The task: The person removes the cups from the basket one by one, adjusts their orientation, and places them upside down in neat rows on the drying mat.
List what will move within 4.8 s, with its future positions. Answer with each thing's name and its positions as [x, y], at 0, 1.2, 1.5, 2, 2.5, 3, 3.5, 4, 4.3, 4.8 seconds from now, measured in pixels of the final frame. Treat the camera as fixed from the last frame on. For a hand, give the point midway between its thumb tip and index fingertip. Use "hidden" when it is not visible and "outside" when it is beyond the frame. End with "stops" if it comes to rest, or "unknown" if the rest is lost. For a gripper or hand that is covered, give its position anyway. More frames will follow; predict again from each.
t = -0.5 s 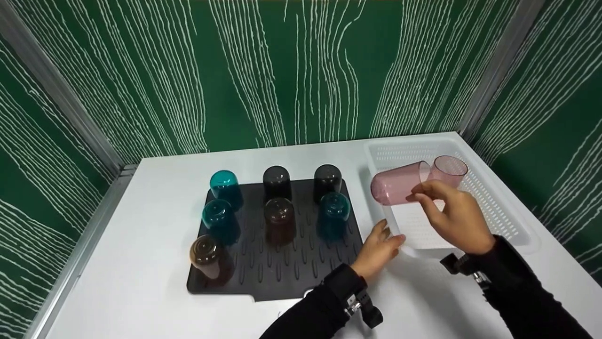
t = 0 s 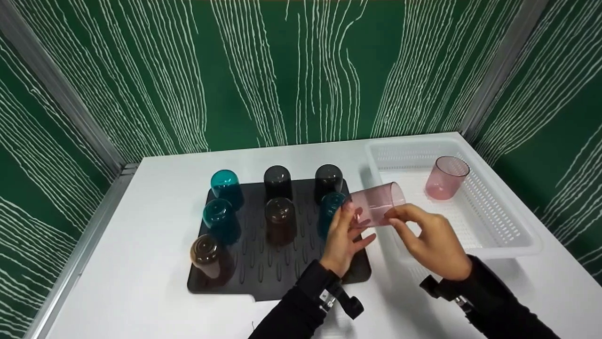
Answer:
translucent pink cup: [375, 205] [322, 226] [311, 238] [289, 253] [288, 254] [288, 253] [285, 255] stops
left hand: [364, 202] [323, 204] [320, 215] [314, 238] [312, 240] [312, 238] [320, 230] [369, 231] [394, 237] [404, 225]
right hand: [400, 217] [360, 245] [355, 251] [356, 270] [356, 273] [356, 274] [356, 260] [391, 195] [411, 172] [435, 154]

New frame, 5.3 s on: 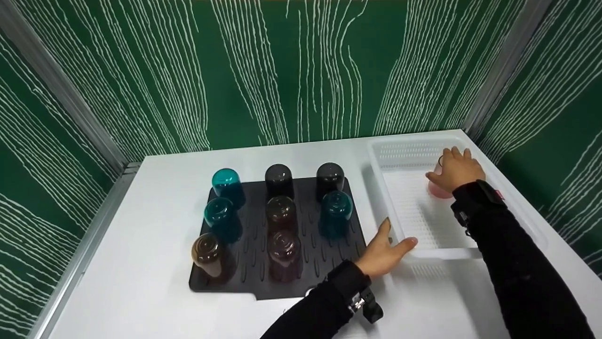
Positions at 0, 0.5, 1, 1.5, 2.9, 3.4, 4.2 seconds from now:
translucent pink cup: [446, 178] [446, 178] [435, 179] [420, 157] [371, 211] [356, 218] [342, 216]
left hand: [416, 224] [421, 224] [420, 225] [419, 224] [362, 194] [351, 195] [353, 194]
right hand: [448, 163] [451, 176] [446, 173] [436, 157] [394, 223] [377, 239] [368, 254]

